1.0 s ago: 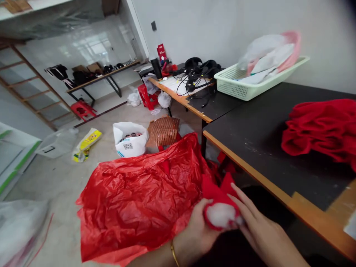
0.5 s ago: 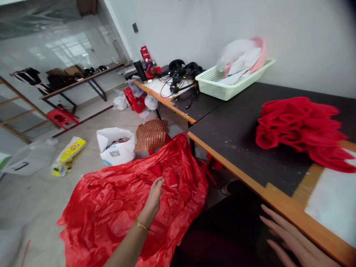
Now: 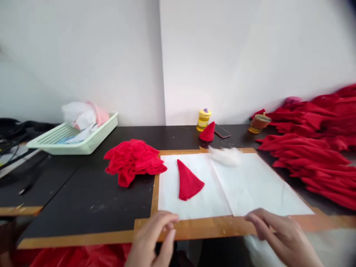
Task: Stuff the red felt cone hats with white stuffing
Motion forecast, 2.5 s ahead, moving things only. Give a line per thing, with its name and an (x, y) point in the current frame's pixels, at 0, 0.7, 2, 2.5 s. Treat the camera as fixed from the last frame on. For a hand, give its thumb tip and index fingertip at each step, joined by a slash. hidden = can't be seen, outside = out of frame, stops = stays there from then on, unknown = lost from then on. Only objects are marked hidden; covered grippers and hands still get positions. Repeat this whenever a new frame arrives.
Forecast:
red felt cone hat: (188, 182) (191, 179) (206, 170) (194, 169)
clump of white stuffing: (225, 156) (225, 149) (216, 183) hidden
right hand: (246, 217)/(243, 222) (221, 156)/(218, 152) (211, 184)/(206, 173) (232, 175)/(224, 170)

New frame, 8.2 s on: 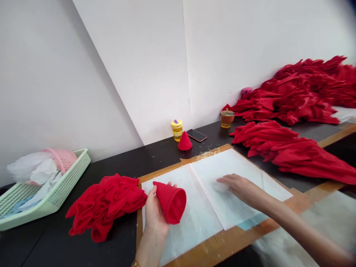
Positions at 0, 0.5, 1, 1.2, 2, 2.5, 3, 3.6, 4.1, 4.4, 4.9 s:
red felt cone hat: (171, 201) (177, 198) (184, 204) (191, 208) (165, 204) (172, 206) (182, 210) (184, 214) (185, 211) (189, 201) (188, 219)
clump of white stuffing: (224, 185) (195, 202) (192, 209) (191, 212) (185, 226) (187, 201) hidden hidden hidden hidden hidden
left hand: (161, 185)/(168, 183) (168, 184)/(172, 183) (193, 199)/(175, 186) (206, 213)/(195, 198) (166, 189)/(162, 185) (171, 196)/(167, 188) (185, 202)/(179, 191) (178, 199)/(179, 192) (193, 208)/(186, 197) (194, 209)/(194, 206) (183, 200)/(176, 187)
right hand: (231, 186)/(218, 180) (193, 204)/(188, 206) (192, 217)/(187, 219) (197, 212)/(194, 207) (187, 230)/(181, 204) (190, 208)/(187, 208) (190, 204)/(182, 203) (192, 228)/(187, 213) (184, 229)/(178, 228) (193, 217)/(189, 227) (186, 242)/(183, 237)

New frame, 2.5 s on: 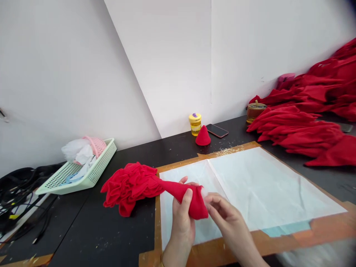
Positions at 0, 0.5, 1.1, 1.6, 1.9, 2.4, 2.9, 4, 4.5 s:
red felt cone hat: (188, 197) (198, 202) (201, 207) (201, 204) (206, 196) (205, 212) (199, 207) (191, 198) (176, 195)
clump of white stuffing: (205, 195) hidden hidden hidden hidden hidden hidden hidden (186, 214)
left hand: (188, 187)/(184, 180) (202, 196)/(195, 185) (195, 192)/(195, 185) (210, 203)/(203, 191) (212, 204)/(210, 201) (201, 194)/(193, 180) (197, 193)/(191, 184) (192, 190)/(185, 181) (168, 182)/(175, 179)
right hand: (208, 202)/(204, 202) (207, 198)/(198, 196) (209, 221)/(202, 206) (200, 221)/(194, 219) (210, 211)/(205, 220) (202, 233)/(199, 228) (199, 223)/(195, 216) (198, 211)/(201, 225) (215, 219)/(207, 208)

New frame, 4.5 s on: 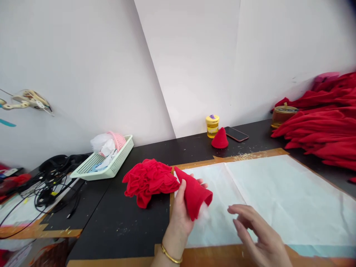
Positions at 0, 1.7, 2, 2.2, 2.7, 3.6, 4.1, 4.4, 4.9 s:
red felt cone hat: (193, 193) (211, 210) (206, 201) (200, 193) (201, 192) (230, 200) (208, 191) (197, 186) (199, 189)
clump of white stuffing: (203, 213) hidden hidden (208, 206) (210, 205) hidden hidden hidden hidden
clump of white stuffing: hidden hidden hidden hidden outside (261, 173) (253, 183) (220, 190) (217, 198)
left hand: (186, 179)/(192, 178) (208, 188)/(203, 186) unknown
right hand: (234, 222)/(227, 210) (219, 232)/(205, 226) outside/(280, 266) outside outside (271, 161)/(260, 153) (273, 189)/(257, 165) (234, 196)/(227, 194) (218, 201)/(213, 196)

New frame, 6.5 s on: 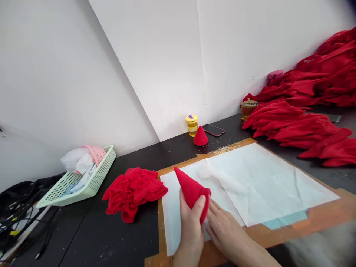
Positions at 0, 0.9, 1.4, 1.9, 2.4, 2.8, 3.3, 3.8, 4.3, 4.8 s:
red felt cone hat: (194, 193) (189, 192) (186, 192) (189, 188) (206, 196) (198, 198) (193, 200) (176, 208) (193, 224) (185, 209)
left hand: (204, 195)/(191, 184) (184, 186)/(190, 188) (182, 189)/(190, 190) unknown
right hand: (206, 217)/(192, 206) (215, 225)/(203, 218) (210, 229)/(195, 220) (197, 217)/(185, 212) (209, 194)/(203, 185) (204, 208)/(202, 183) (212, 234)/(195, 213) (215, 217)/(204, 206) (200, 214)/(202, 226) (203, 227)/(191, 202)

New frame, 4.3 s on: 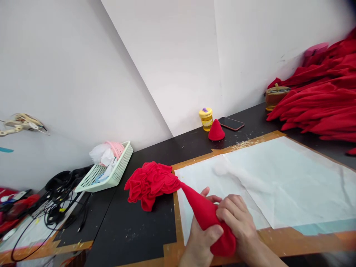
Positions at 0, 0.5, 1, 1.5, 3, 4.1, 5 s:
red felt cone hat: (210, 219) (200, 204) (207, 201) (216, 201) (195, 196) (197, 192) (216, 200)
left hand: (216, 228)/(209, 194) (197, 191)/(194, 184) (208, 198)/(199, 188) (220, 209)/(214, 193) (192, 188)/(199, 185) (202, 201)/(192, 181) (217, 211)/(203, 186)
right hand: (218, 210)/(219, 222) (221, 223)/(208, 197) (225, 204)/(216, 195) (228, 202)/(221, 198) (208, 205)/(201, 199) (234, 196)/(229, 191) (227, 213)/(212, 194)

